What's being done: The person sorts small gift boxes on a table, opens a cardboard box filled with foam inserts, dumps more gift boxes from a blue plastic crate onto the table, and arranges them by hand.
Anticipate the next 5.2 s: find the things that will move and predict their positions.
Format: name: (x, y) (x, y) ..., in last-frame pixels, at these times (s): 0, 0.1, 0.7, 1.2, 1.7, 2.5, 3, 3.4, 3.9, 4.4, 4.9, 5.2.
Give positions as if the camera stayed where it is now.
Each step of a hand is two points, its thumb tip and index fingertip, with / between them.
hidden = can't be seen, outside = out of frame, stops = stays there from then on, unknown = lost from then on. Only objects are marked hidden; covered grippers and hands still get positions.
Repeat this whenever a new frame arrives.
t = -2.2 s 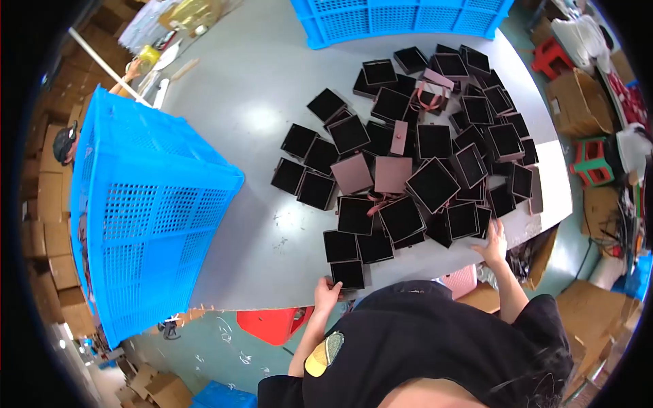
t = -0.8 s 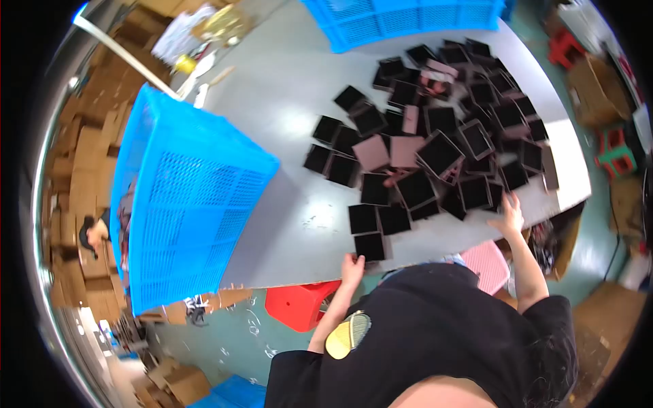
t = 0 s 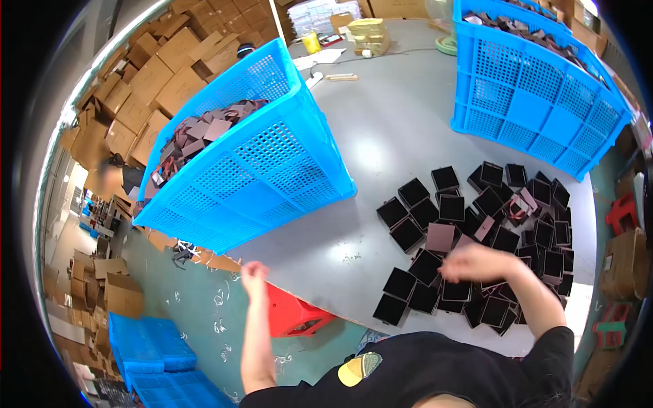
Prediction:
blue plastic crate of gift boxes: (250, 158) (250, 158) (253, 156) (268, 149) (291, 126) (312, 111) (308, 109) (304, 108) (299, 106) (303, 116) (302, 133) (311, 160)
left hand: (261, 267)/(257, 263) (224, 247)/(219, 244) (179, 165)/(183, 175) (201, 138)/(203, 147) (219, 110)/(223, 116) (257, 81)/(259, 82) unknown
right hand: (450, 277)/(447, 279) (410, 216)/(408, 219) (290, 87)/(303, 82) (317, 57)/(322, 52) (349, 49)/(356, 45) (347, 38)/(362, 27) unknown

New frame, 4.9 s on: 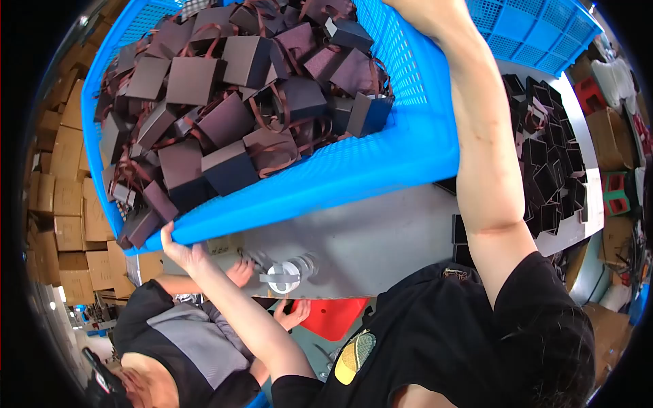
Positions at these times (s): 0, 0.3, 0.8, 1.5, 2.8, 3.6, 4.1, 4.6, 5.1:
blue plastic crate of gift boxes: (265, 117) (289, 141) (300, 152) (293, 135) (194, 91) (196, 100) (194, 60) (222, 51) (222, 51)
black-lined gift box tray: (465, 244) (465, 244) (465, 244) (465, 244) (465, 244) (465, 244) (465, 244) (465, 244) (480, 251)
left hand: (168, 221)/(173, 216) (172, 228)/(177, 220) (168, 227)/(171, 220) (258, 219)/(310, 220) (339, 181)/(315, 162) unknown
right hand: outside outside (398, 31)/(399, 20) (411, 47)/(435, 28) (280, 27)/(296, 12) (294, 65)/(307, 53) (312, 85)/(315, 71) (545, 257)/(544, 252) (480, 326)/(482, 321)

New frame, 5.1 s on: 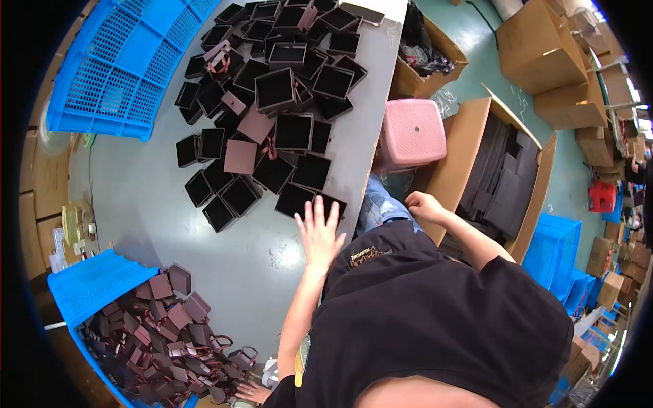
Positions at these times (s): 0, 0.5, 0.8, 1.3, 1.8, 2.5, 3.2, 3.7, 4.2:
black-lined gift box tray: (328, 209) (282, 243) (265, 257) (267, 266) (267, 266) (267, 266) (267, 266) hidden hidden
black-lined gift box tray: (295, 200) (241, 211) (241, 211) (241, 211) hidden hidden hidden hidden hidden
left hand: (342, 237)/(331, 205) (291, 257)/(289, 242) (272, 254)/(261, 249) (319, 185)/(311, 172) (331, 212)/(302, 196) (322, 236)/(293, 226) (248, 203)/(232, 194) (199, 61)/(186, 59) (192, 72)/(182, 74)
right hand: (413, 207)/(410, 200) (364, 24)/(366, 12) (324, 15)/(320, 3) (315, 52)/(314, 36) (344, 110)/(319, 78) (302, 211)/(279, 197) (295, 0)/outside (267, 50)/(261, 35) (235, 27)/(225, 26)

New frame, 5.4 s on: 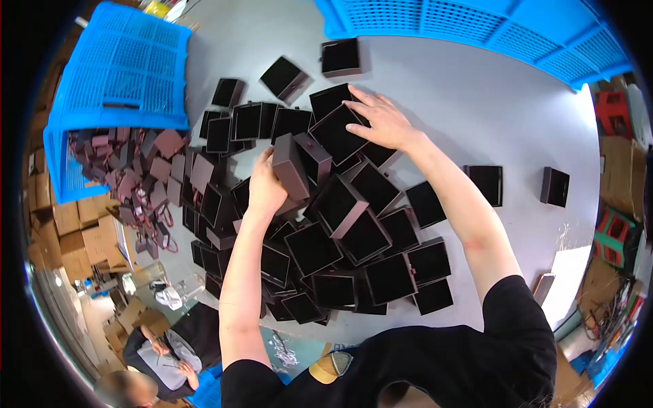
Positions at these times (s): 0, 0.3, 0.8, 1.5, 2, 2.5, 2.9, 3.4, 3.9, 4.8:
black-lined gift box tray: (555, 187) (555, 187) (555, 187) (555, 187) (555, 187) (555, 188) (547, 183) (480, 264) (474, 274) (474, 274)
black-lined gift box tray: (484, 186) (484, 186) (443, 175) (435, 180) hidden hidden hidden hidden hidden hidden
black-lined gift box tray: (391, 278) (391, 278) (391, 278) (391, 278) (391, 278) (391, 278) (391, 278) (391, 278) (391, 278) (387, 323)
left hand: (286, 171)/(285, 153) (238, 232)/(228, 218) (269, 319)/(256, 316) (302, 330)/(276, 310) (310, 331)/(289, 312) (215, 268)/(188, 261) (250, 294)/(233, 282) (351, 337)/(356, 331) (377, 323)/(379, 311) (380, 346)/(364, 320)
right hand: (351, 128)/(349, 101) (337, 124)/(335, 93) (449, 175)/(466, 151) (435, 195)/(456, 145) (228, 307)/(201, 280) (528, 199)/(562, 188) (536, 206)/(548, 199) (468, 290)/(474, 284) (445, 300)/(445, 286) (397, 333)/(403, 310)

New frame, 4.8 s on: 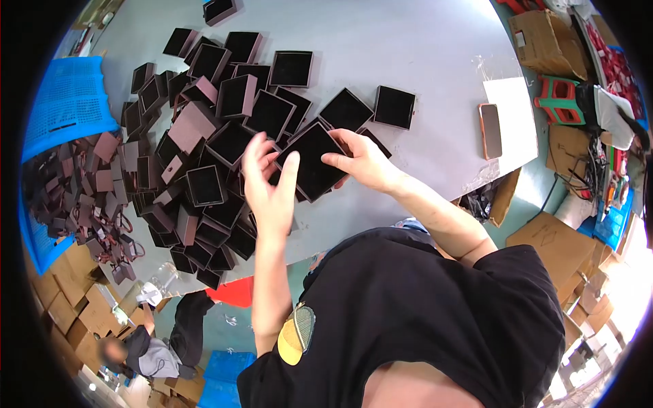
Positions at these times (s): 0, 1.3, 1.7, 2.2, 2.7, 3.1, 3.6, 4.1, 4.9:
black-lined gift box tray: (394, 107) (394, 107) (394, 107) (394, 107) (394, 107) (394, 107) (390, 109) (341, 132) (355, 138)
black-lined gift box tray: (373, 145) (373, 145) (373, 145) (370, 159) (203, 212) hidden hidden hidden hidden
black-lined gift box tray: (346, 110) (346, 110) (346, 110) (349, 116) (168, 173) hidden hidden hidden hidden
black-lined gift box tray: (312, 161) (172, 230) (166, 221) (166, 221) (166, 221) (166, 221) (166, 221) hidden hidden
black-lined gift box tray: (311, 181) (311, 181) (311, 181) (311, 181) (311, 181) (311, 181) (311, 181) (308, 189) (325, 208)
black-lined gift box tray: (268, 222) (268, 222) (268, 222) (268, 222) (268, 222) (268, 222) (268, 222) (279, 214) (290, 232)
left hand: (297, 158)/(270, 140) (163, 242)/(170, 237) (203, 224)/(190, 220) (272, 199)/(267, 193) (141, 232)/(134, 228) (228, 243)/(223, 238) (286, 229)/(280, 205) (302, 215)/(301, 213) (316, 239)/(312, 241)
right hand: (324, 161)/(323, 142) (367, 145)/(355, 132) (362, 145)/(350, 133) (364, 138)/(361, 139) (187, 192)/(184, 192) (279, 119)/(267, 112) (391, 122)/(383, 113) (350, 150)/(331, 147) (351, 154)/(349, 151)

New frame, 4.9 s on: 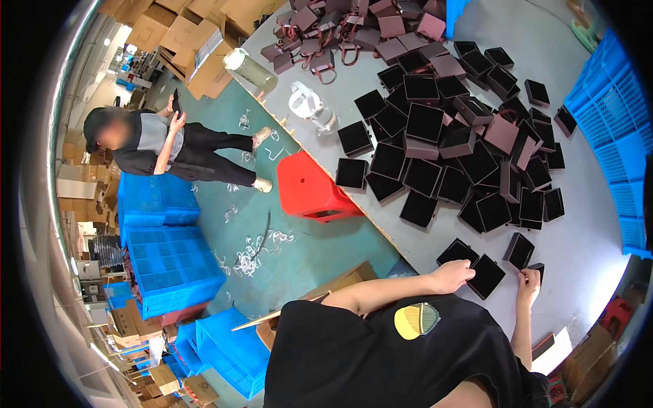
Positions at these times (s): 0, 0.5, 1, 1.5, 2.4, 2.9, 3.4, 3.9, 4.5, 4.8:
black-lined gift box tray: (535, 273) (506, 160) hidden hidden hidden hidden hidden hidden hidden hidden
black-lined gift box tray: (553, 204) (553, 204) (553, 204) (553, 204) (553, 204) (553, 204) (553, 204) (553, 204) (553, 202) (542, 216)
black-lined gift box tray: (486, 276) (440, 140) hidden hidden hidden hidden hidden hidden hidden hidden
stack of black-lined gift box trays: hidden hidden hidden (531, 207) (501, 247) (506, 238) (497, 224) (449, 90) hidden hidden
black-lined gift box tray: hidden hidden (494, 212) (494, 212) (483, 214) (488, 210) (472, 192) (401, 70) hidden hidden
left hand: (466, 281)/(463, 279) (422, 172)/(416, 169) (449, 173)/(452, 161) (481, 217)/(472, 206) (468, 226)/(464, 217) (485, 215)/(478, 201) (467, 196)/(461, 174) (391, 77)/(374, 66) (487, 224)/(497, 210) (526, 226)/(517, 211)
right hand: (522, 275)/(524, 273) (517, 188)/(520, 184) (541, 205)/(540, 200) (541, 211)/(545, 219) (502, 257)/(502, 253) (506, 248)/(504, 243) (500, 233)/(499, 222) (440, 105)/(454, 110) (542, 215)/(567, 199) (531, 227)/(564, 217)

